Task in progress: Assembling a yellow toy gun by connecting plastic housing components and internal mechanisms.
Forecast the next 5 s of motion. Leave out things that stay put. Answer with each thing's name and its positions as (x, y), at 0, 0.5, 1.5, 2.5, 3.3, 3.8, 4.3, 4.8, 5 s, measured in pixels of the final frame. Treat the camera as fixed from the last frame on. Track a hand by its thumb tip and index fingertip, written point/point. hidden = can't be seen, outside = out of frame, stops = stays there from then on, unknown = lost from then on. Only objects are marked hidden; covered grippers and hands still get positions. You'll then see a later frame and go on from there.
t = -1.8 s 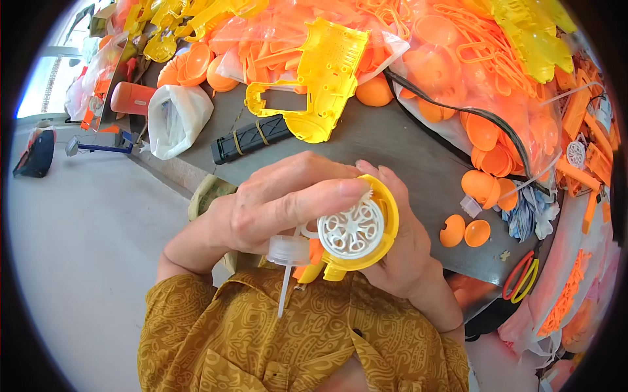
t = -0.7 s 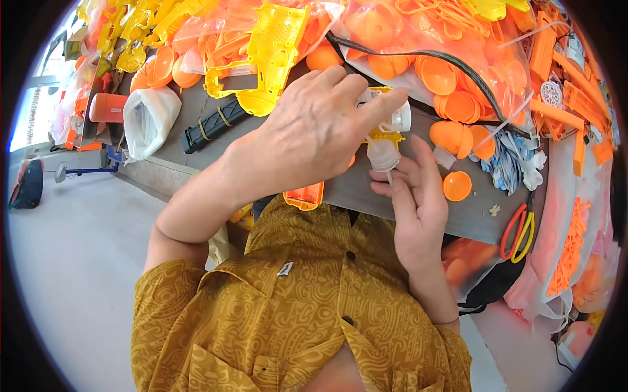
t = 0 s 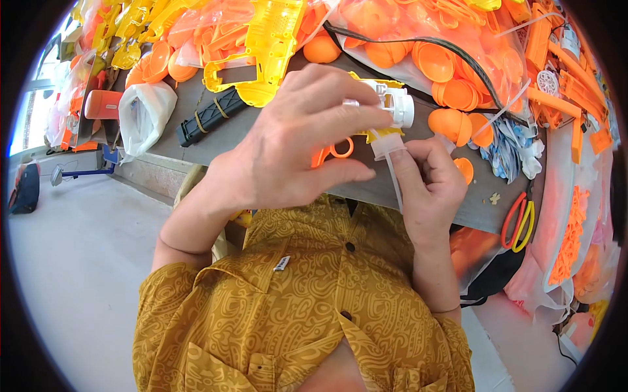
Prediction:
yellow toy gun body with orange grip, white mechanism and tube: (355, 110) (334, 124) (323, 158) (311, 166) (313, 125) stops
yellow gun housing half: (269, 47) (269, 47) (269, 47) (269, 47) (279, 36) (258, 43) (296, 191) (274, 100) (217, 97)
left hand: (355, 157)/(384, 108) (366, 156)/(378, 120) (378, 129)/(399, 114) (385, 131)/(399, 123) (280, 109)/(287, 91) (225, 94)/(216, 84) (227, 206)/(231, 139) (234, 152)/(221, 96) (179, 151)/(224, 98)
right hand: (391, 152)/(400, 155) (389, 139)/(386, 151) (389, 154)/(388, 124) (380, 167)/(388, 123) (383, 168)/(393, 129) (405, 173)/(431, 143) (355, 214)/(365, 154) (442, 143)/(435, 128) (390, 101)/(394, 94)

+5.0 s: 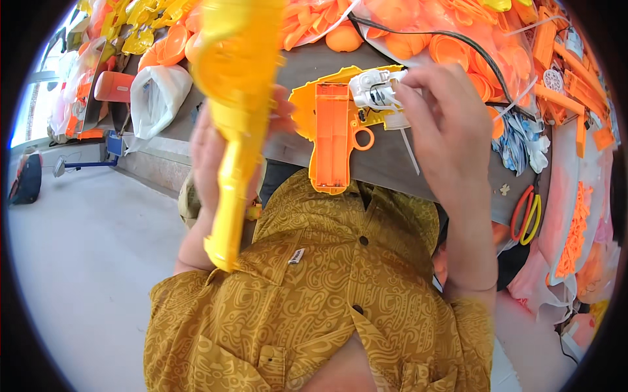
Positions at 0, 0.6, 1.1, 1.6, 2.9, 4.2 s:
yellow toy gun body with orange grip, white mechanism and tube: (339, 113) (344, 157) (342, 159) (340, 119) (338, 141) (335, 145)
yellow gun housing half: (238, 78) (329, 98) (308, 90) (286, 83) (365, 101) (358, 105)
left hand: (202, 125)/(250, 77) (294, 141)/(308, 92) unknown
right hand: (414, 90)/(418, 83) (384, 87)/(386, 73) (382, 104)/(387, 97) (406, 77)/(404, 68) (436, 158)/(440, 155) (396, 133)/(419, 99)

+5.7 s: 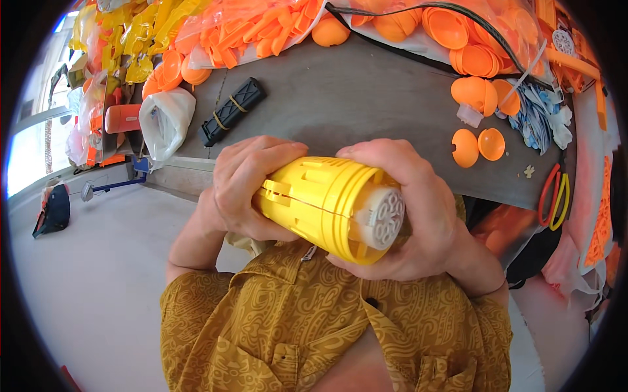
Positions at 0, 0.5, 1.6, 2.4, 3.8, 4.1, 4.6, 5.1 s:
yellow toy gun body with orange grip, white mechanism and tube: (334, 196) (339, 162) (343, 167) (349, 187) (366, 187) (369, 212) (383, 285) (393, 278)
yellow gun housing half: (309, 216) (340, 195) (337, 201) (346, 219) (358, 212) (363, 234) (367, 301) (380, 295)
left hand: (313, 209)/(303, 148) (317, 218)/(283, 158) (309, 217)/(296, 117) (342, 219)/(312, 143) (347, 216)/(357, 119) (344, 235)/(356, 142) (337, 281)/(389, 242) (339, 280)/(389, 238)
right hand: (332, 248)/(363, 147) (369, 244)/(411, 130) (364, 255)/(418, 130) (371, 253)/(417, 152) (355, 232)/(363, 165) (369, 315)/(386, 170) (400, 300)/(392, 274) (425, 272)/(397, 270)

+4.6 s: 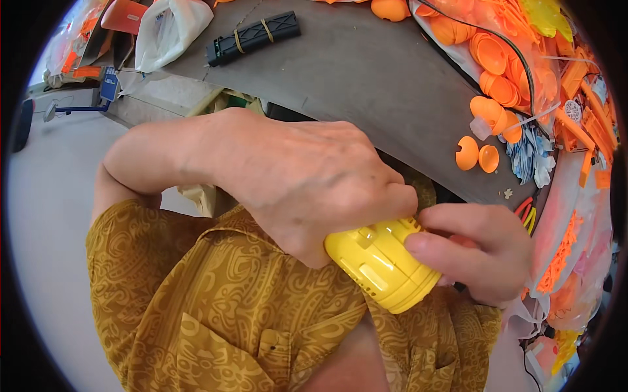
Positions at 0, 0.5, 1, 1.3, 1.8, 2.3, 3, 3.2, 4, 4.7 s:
yellow toy gun body with orange grip, white mechanism and tube: (392, 253) (395, 249) (396, 229) (443, 167) (425, 132) (424, 128) (318, 66) (322, 68) (296, 74) (304, 71)
yellow gun housing half: (373, 269) (380, 266) (380, 242) (442, 152) (424, 113) (424, 112) (273, 42) (279, 43) (245, 45) (262, 86)
left hand: (331, 246)/(400, 211) (328, 247)/(393, 209) (337, 233)/(400, 185) (382, 187)/(456, 74) (366, 146)/(427, 51) (366, 142)/(421, 47) (256, 83)/outside (263, 76)/(321, 4) (216, 91)/outside (245, 190)/outside
right hand: (412, 269)/(417, 238) (425, 248)/(411, 239) (426, 239)/(423, 212) (449, 310)/(515, 227) (438, 164)/(482, 171) (451, 161)/(501, 149) (394, 221)/(426, 94) (438, 149)/(453, 70) (385, 231)/(417, 101) (368, 242)/(419, 145)

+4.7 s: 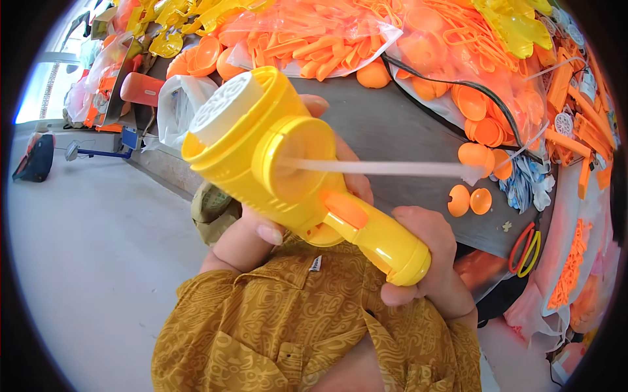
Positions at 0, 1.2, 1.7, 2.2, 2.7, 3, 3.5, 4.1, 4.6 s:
yellow toy gun body with orange grip, white mechanism and tube: (299, 176) (312, 191) (295, 79) (362, 172) (359, 152) (367, 162) (376, 181) (358, 203) (325, 209)
yellow gun housing half: (270, 191) (275, 201) (256, 92) (329, 186) (337, 148) (343, 158) (351, 172) (335, 192) (309, 203)
orange dome cap: (481, 201) (481, 201) (481, 201) (481, 201) (474, 197) (496, 213) (456, 203) (435, 237) (396, 249)
left hand: (265, 267)/(319, 88) (228, 230)/(276, 88) (205, 70)/(256, 32) (326, 208)/(299, 100) (297, 115)/(333, 81) (316, 131)/(347, 92) (332, 158)/(371, 110) (311, 191)/(351, 118) (293, 205)/(330, 147)
right hand: (361, 294)/(397, 218) (418, 215)/(414, 164) (462, 110)/(381, 87) (389, 143)/(361, 142) (474, 213)/(483, 205) (497, 225)/(499, 210) (462, 210)/(450, 182) (436, 247)/(431, 226) (394, 261)/(392, 240)

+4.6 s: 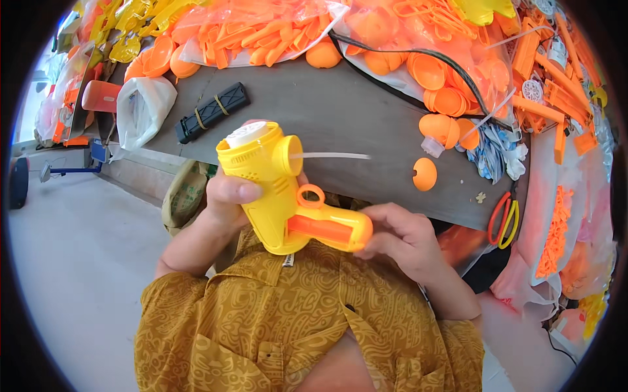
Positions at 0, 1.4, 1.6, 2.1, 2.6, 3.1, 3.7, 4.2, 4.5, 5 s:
yellow toy gun body with orange grip, white mechanism and tube: (283, 196) (338, 143) (358, 149) (370, 156) (341, 146) (285, 104) (196, 86) (209, 69) (222, 50) (229, 42)
yellow gun housing half: (265, 191) (318, 144) (340, 145) (355, 151) (325, 142) (264, 95) (178, 80) (192, 61) (205, 40) (213, 31)
orange dome cap: (364, 231) (423, 196) (431, 205) (431, 211) (413, 197) (343, 150) (249, 96) (263, 83) (270, 65) (280, 51)
translucent plastic bag of pink parts: hidden (599, 181) (599, 181) (599, 181) (599, 181) (599, 181) (591, 175) (591, 168) (592, 171) (584, 186)
left hand: (246, 194)/(284, 132) (313, 125)/(343, 83) (345, 135)/(367, 87) (369, 153)/(376, 102) (334, 143)/(353, 105) (237, 72)/(288, 49) (152, 67)/(183, 41) (172, 36)/(199, 28) (184, 22)/(214, 10) (199, 2)/(218, 2)
right hand: (364, 244)/(360, 223) (430, 151)/(443, 112) (400, 142)/(414, 90) (386, 158)/(397, 122) (434, 143)/(439, 110) (586, 221)/(586, 213) (577, 206)/(579, 194) (593, 176)/(596, 171) (591, 175)/(587, 175) (589, 214)/(586, 212)

